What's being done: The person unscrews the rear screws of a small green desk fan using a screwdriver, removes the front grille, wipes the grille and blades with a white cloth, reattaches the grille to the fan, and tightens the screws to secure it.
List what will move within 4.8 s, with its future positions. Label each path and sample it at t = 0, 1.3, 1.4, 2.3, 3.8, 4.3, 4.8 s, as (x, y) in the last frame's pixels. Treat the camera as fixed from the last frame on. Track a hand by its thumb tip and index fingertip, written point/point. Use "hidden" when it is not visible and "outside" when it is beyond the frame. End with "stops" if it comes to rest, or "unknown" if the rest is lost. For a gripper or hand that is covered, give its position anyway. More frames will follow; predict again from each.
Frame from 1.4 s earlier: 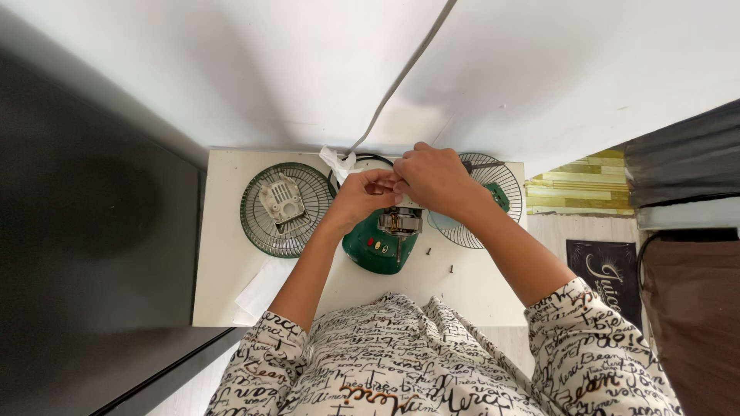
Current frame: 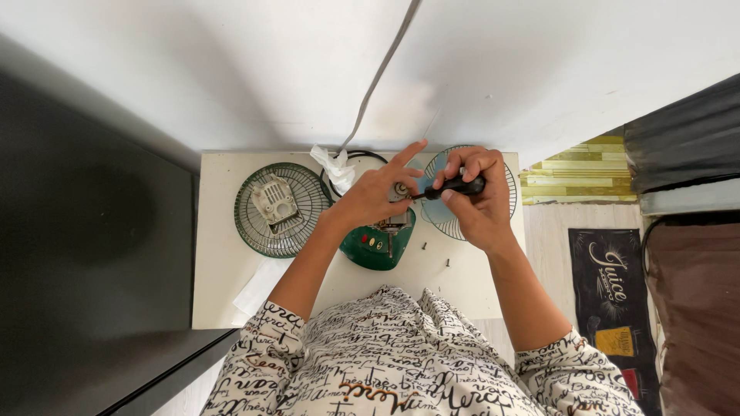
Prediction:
black-handled screwdriver: (449, 188) (434, 175) (432, 173) (434, 180) (426, 184) (429, 185) (418, 196)
left hand: (409, 207)/(423, 139) (423, 201)/(423, 135) (424, 199)/(420, 132) (432, 219)/(441, 168) (422, 208)/(426, 125) (408, 209)/(413, 143) (404, 203)/(411, 151)
right hand: (448, 193)/(469, 175) (412, 188)/(455, 160) (437, 194)/(438, 146) (425, 193)/(449, 168) (425, 196)/(426, 167) (419, 202)/(434, 176) (392, 195)/(428, 192)

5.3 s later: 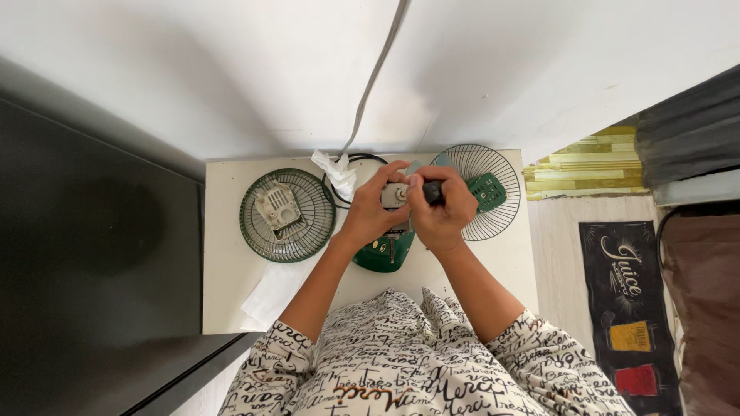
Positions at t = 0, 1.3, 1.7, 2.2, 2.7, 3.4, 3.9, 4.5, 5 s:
black-handled screwdriver: (429, 193) (401, 156) (392, 157) (378, 163) (383, 164) (388, 155) (399, 153) (398, 156) (389, 174)
left hand: (412, 206)/(405, 162) (381, 185)/(381, 174) (378, 182)/(376, 151) (381, 172)/(373, 117) (399, 177)/(371, 96) (398, 181)/(391, 118) (396, 167)/(383, 102) (405, 193)/(385, 110) (391, 204)/(386, 121)
right hand: (413, 177)/(435, 196) (390, 161)/(408, 140) (388, 175)/(405, 146) (388, 168)/(369, 149) (382, 178)/(372, 156) (377, 164)/(388, 138) (387, 169)/(400, 141) (377, 165)/(406, 143) (400, 182)/(375, 168)

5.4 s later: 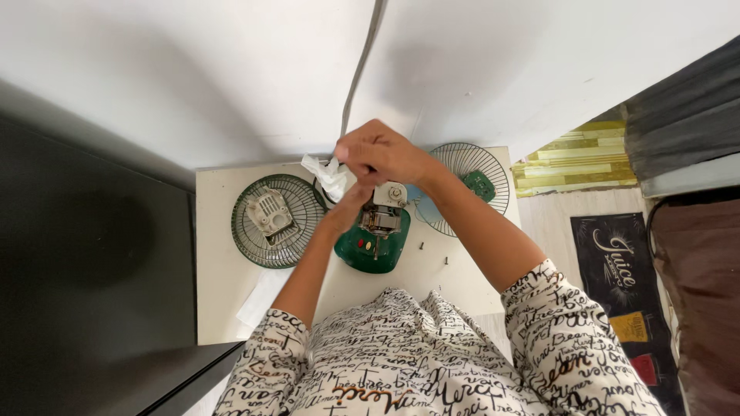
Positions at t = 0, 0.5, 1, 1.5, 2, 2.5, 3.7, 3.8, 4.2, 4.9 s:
black-handled screwdriver: (374, 166) (369, 156) (377, 161) (386, 163) (385, 155) (430, 273) (401, 277) stops
crumpled white cloth: (330, 176) (330, 176) (330, 176) (330, 176) (330, 176) (323, 168) (410, 192) (396, 214) (391, 241) (405, 208)
left hand: (376, 184)/(389, 177) (352, 175)/(374, 165) (382, 190)/(385, 172) (379, 180)/(383, 172) (370, 175)/(376, 160) (338, 192)/(351, 170) (373, 198)/(366, 169) (372, 195)/(371, 171) (363, 193)/(366, 173) (356, 198)/(358, 178)
right hand: (341, 153)/(375, 170) (347, 149)/(359, 149) (367, 157)/(366, 149) (352, 165)/(386, 144) (381, 158)/(390, 127) (434, 246)/(441, 240) (406, 230)/(409, 215) (396, 244)/(398, 232) (385, 263)/(387, 250) (405, 222)/(399, 210)

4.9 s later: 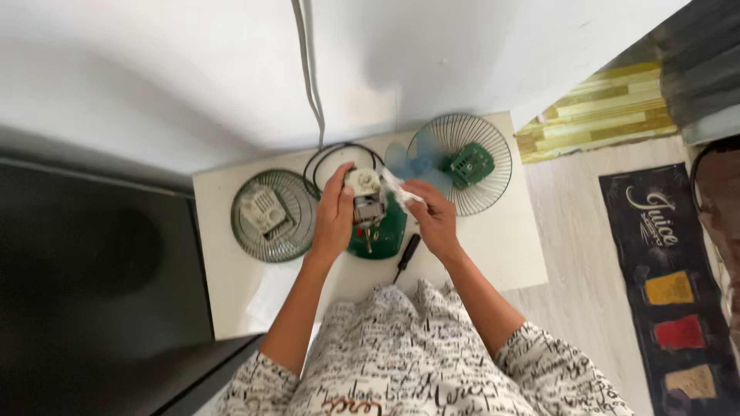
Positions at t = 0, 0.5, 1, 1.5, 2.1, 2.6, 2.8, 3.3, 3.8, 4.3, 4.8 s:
crumpled white cloth: (399, 191) (395, 195) (407, 184) (407, 220) (443, 178) (380, 230) (364, 236) (323, 238) (300, 206) (300, 214) (332, 210)
green fan grille with cream housing: (275, 215) (275, 215) (275, 215) (275, 215) (275, 215) (281, 207) (285, 198) (237, 206) (204, 196) (210, 210) (231, 185)
left hand: (347, 185)/(349, 163) (350, 188)/(355, 167) (349, 185)/(357, 165) (354, 182)/(358, 158) (257, 210)/(224, 223) (276, 199)/(259, 221) (262, 189)/(272, 203) (212, 226)/(230, 219) (200, 229)/(228, 212) (209, 228)/(241, 222) (192, 216)/(214, 191)
right hand: (405, 203)/(398, 191) (395, 204)/(391, 188) (392, 213)/(391, 186) (421, 207)/(416, 206) (490, 184)/(492, 159) (419, 239)/(418, 209) (406, 242)/(408, 213) (374, 243)/(358, 222) (316, 187)/(322, 171) (317, 204)/(326, 189) (375, 193)/(383, 177)

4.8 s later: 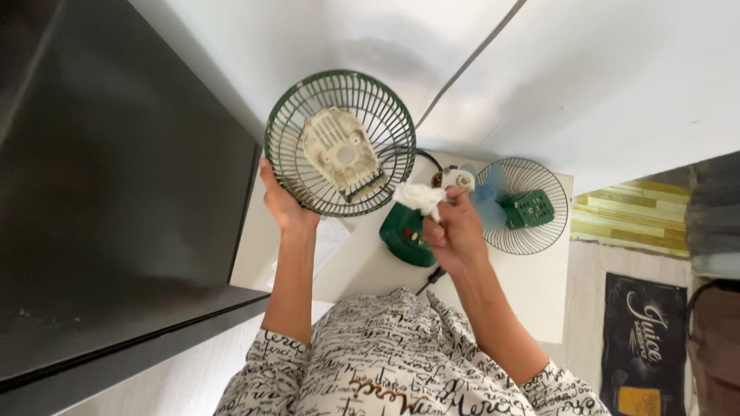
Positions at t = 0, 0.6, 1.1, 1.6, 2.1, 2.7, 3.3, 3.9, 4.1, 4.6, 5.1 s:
crumpled white cloth: (420, 199) (397, 184) (388, 194) (386, 199) (398, 195) (387, 196) (468, 174) (329, 215) (400, 150) (395, 166) (393, 205)
green fan grille with cream housing: (340, 143) (357, 145) (366, 152) (365, 152) (339, 145) (347, 146) (339, 153) (315, 152) (311, 154) (333, 158) (327, 197)
left hand: (261, 163)/(285, 149) (284, 170)/(309, 158) (285, 164)/(310, 156) (294, 164)/(317, 158) (267, 154)/(291, 149) (284, 144)/(311, 149) (278, 153)/(307, 140) (298, 193)/(277, 151) (290, 208)/(273, 166) (311, 207)/(289, 162) (298, 213)/(283, 204)
right hand: (437, 204)/(448, 192) (390, 192)/(406, 153) (390, 205)/(398, 177) (379, 209)/(391, 177) (397, 220)/(402, 202) (401, 217)/(379, 198) (445, 192)/(451, 169) (341, 249)/(335, 226) (383, 186)/(388, 152) (394, 223)/(387, 173) (405, 233)/(389, 220)

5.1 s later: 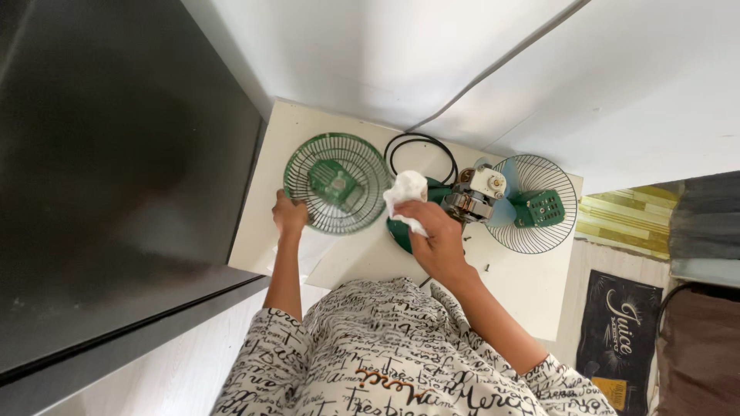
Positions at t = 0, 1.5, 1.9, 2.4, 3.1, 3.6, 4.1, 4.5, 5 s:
crumpled white cloth: (406, 196) (335, 194) (318, 156) (392, 150) (348, 196) (352, 128) (346, 187) (367, 154) (337, 187)
green fan grille with cream housing: (335, 183) (370, 167) (382, 159) (346, 148) (362, 149) (375, 173) (337, 139) (354, 197) (362, 142)
left hand: (299, 196)/(284, 185) (318, 176)/(312, 146) (293, 160)/(316, 137) (291, 180)/(281, 117) (301, 174)/(298, 122) (313, 189)/(317, 133) (282, 151)/(274, 110) (341, 189)/(318, 194) (312, 149)/(328, 168)
right hand: (415, 226)/(400, 212) (356, 223)/(332, 216) (333, 187)/(313, 160) (414, 188)/(393, 166) (371, 221)/(346, 209) (383, 148)/(372, 136) (345, 245)/(345, 213) (375, 197)/(380, 162) (349, 223)/(337, 208)

